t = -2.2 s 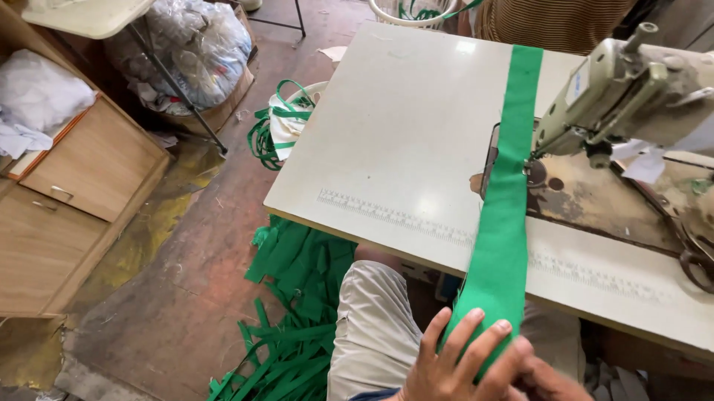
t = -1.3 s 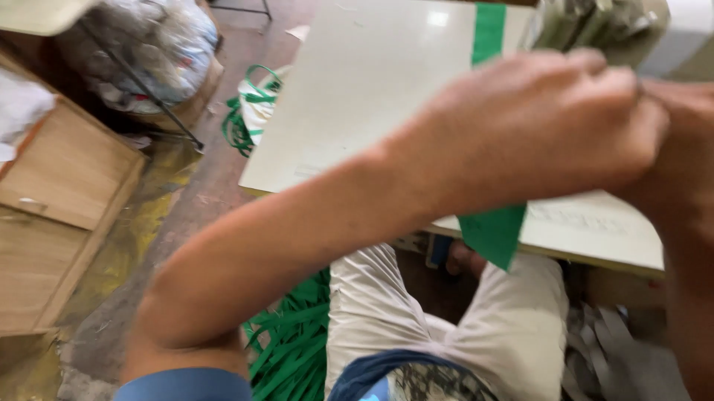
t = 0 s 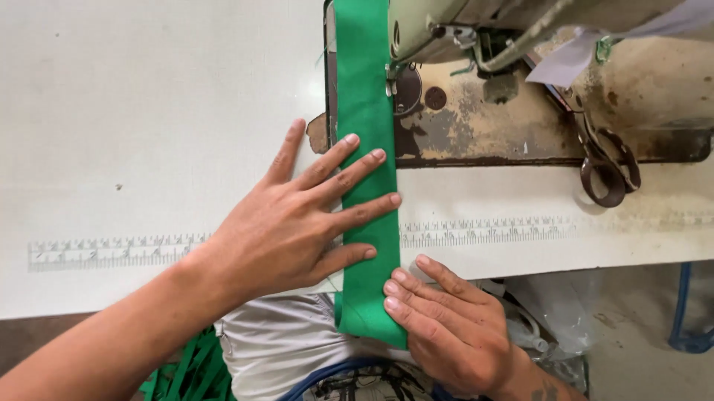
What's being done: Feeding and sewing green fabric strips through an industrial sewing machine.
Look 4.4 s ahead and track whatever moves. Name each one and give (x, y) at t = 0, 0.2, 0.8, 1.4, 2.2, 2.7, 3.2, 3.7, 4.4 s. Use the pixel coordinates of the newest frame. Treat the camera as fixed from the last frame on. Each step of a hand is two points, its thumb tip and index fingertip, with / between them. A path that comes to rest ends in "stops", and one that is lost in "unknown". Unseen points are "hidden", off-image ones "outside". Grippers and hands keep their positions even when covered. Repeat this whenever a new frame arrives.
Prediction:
green fabric strip: (366, 139) (365, 108) (364, 87) (359, 115) (337, 273) hidden (407, 338) (369, 192) (363, 117)
left hand: (376, 259)/(403, 199) (375, 218)/(400, 159) (374, 144)/(404, 106) (402, 293)/(394, 224) outside unknown
right hand: (404, 321)/(388, 302) (405, 279)/(385, 260) (405, 207)/(384, 187) (445, 223)/(429, 183) (451, 374)/(438, 361) (479, 283)/(512, 301) (479, 117)/(544, 195) (408, 379)/(395, 374) (398, 308)/(393, 296)

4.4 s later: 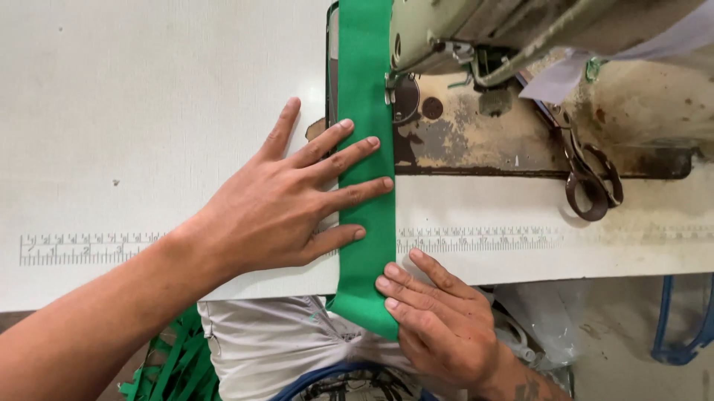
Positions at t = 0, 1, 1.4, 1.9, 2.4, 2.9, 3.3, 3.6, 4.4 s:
green fabric strip: (365, 128) (365, 75) (361, 153) outside (412, 296) (362, 233) (361, 198) (361, 151) (336, 77)
left hand: (367, 241)/(396, 184) (374, 203)/(399, 161) outside unknown

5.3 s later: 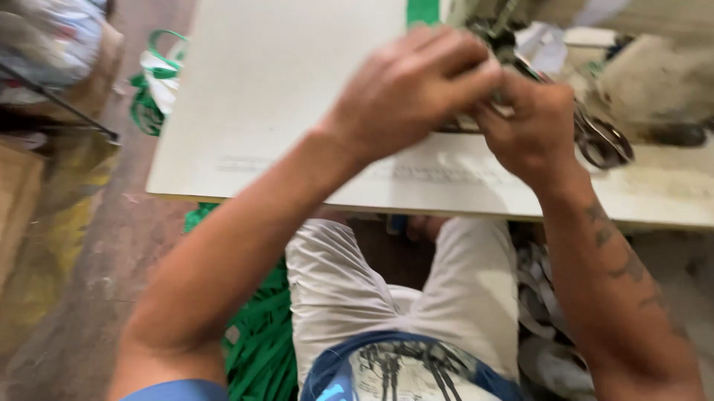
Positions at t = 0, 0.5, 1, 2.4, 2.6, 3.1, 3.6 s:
green fabric strip: (423, 13) (469, 67) (453, 90) (421, 56) (420, 50) (419, 32) (424, 100)
right hand: (469, 95)/(481, 101) (480, 53)/(473, 52) (472, 109)/(497, 107) (441, 158)/(437, 146) (440, 154)/(435, 139) (440, 139)/(438, 134) (435, 160)/(437, 144)

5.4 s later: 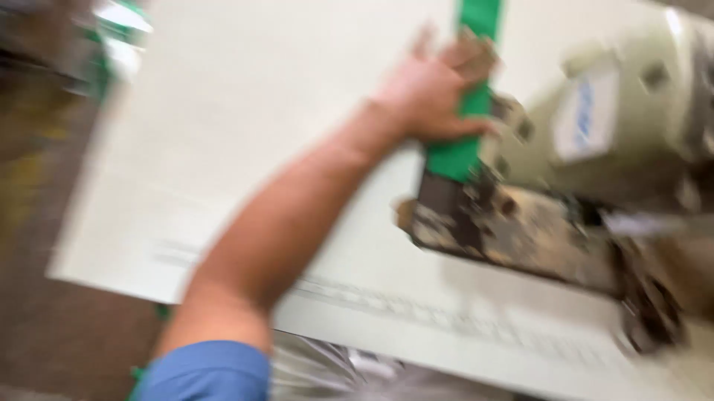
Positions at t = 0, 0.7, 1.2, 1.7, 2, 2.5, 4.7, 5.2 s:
green fabric strip: (474, 100) (426, 31) (279, 125) (291, 243) (299, 245) (322, 238) (225, 110) (332, 282)
large metal scissors: (636, 292) hidden hidden (533, 279) outside (637, 280) outside outside
left hand: (496, 132)/(501, 59) (436, 66)/(429, 46) (304, 243)/(286, 235) (308, 328)/(297, 326) (314, 328)/(301, 325) (322, 361)/(316, 357) (248, 141)/(225, 96) (384, 283)/(373, 204)

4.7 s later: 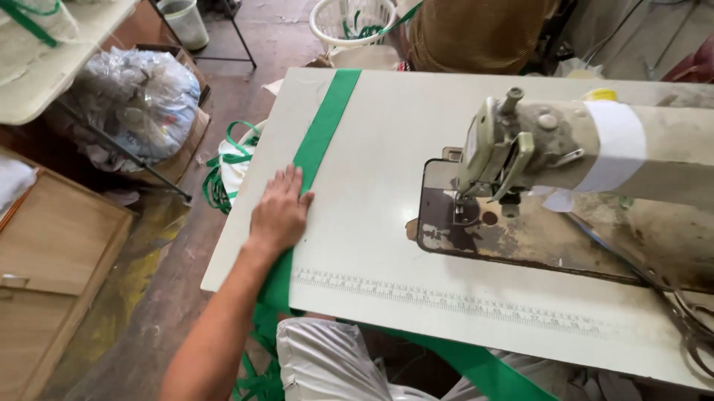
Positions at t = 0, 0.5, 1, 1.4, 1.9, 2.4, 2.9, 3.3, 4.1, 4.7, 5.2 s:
green fabric strip: (301, 178) (373, 263) (395, 266) (477, 321) (461, 328) (484, 313) (506, 307) (501, 302) (465, 344) (467, 331) (461, 328)
left hand: (315, 194)/(301, 171) (407, 261)/(394, 212) (425, 301)/(431, 210) (481, 351)/(473, 285) (441, 284)/(453, 283) (457, 295)/(477, 296) (484, 336)/(502, 263) (491, 292)/(483, 284) (448, 303)/(448, 314) (454, 297)/(451, 278) (443, 324)/(452, 311)

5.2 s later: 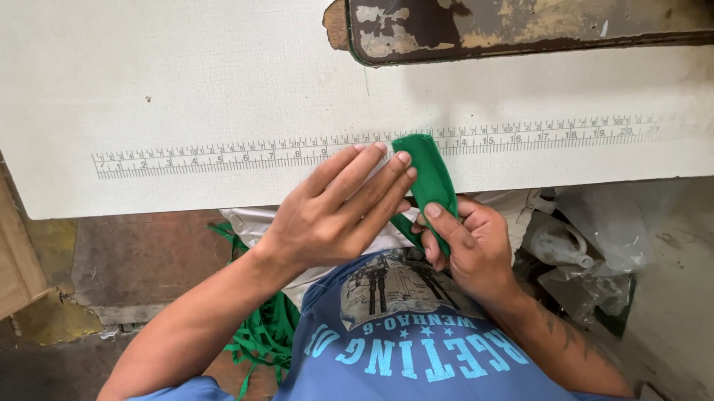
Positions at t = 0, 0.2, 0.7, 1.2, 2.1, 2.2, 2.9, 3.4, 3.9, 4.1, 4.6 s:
green fabric strip: (430, 184) (431, 183) (428, 183) (433, 189) (416, 176) (413, 169) (409, 161) (431, 125) (440, 82) stops
left hand: (404, 196)/(414, 173) (405, 198)/(412, 170) (427, 199)/(411, 161) (438, 192)/(412, 153) (423, 175)/(394, 137) (426, 177)/(383, 126) (403, 196)/(410, 166) (425, 136)/(423, 73) (435, 67)/outside (431, 61)/outside (433, 81)/outside
right hand: (428, 207)/(417, 227) (428, 209)/(417, 226) (424, 231)/(424, 213) (435, 237)/(441, 235) (420, 254)/(432, 216) (449, 226)/(450, 204) (417, 184)/(408, 146) (429, 118)/(427, 54) (451, 63)/outside (447, 59)/outside (449, 31)/outside

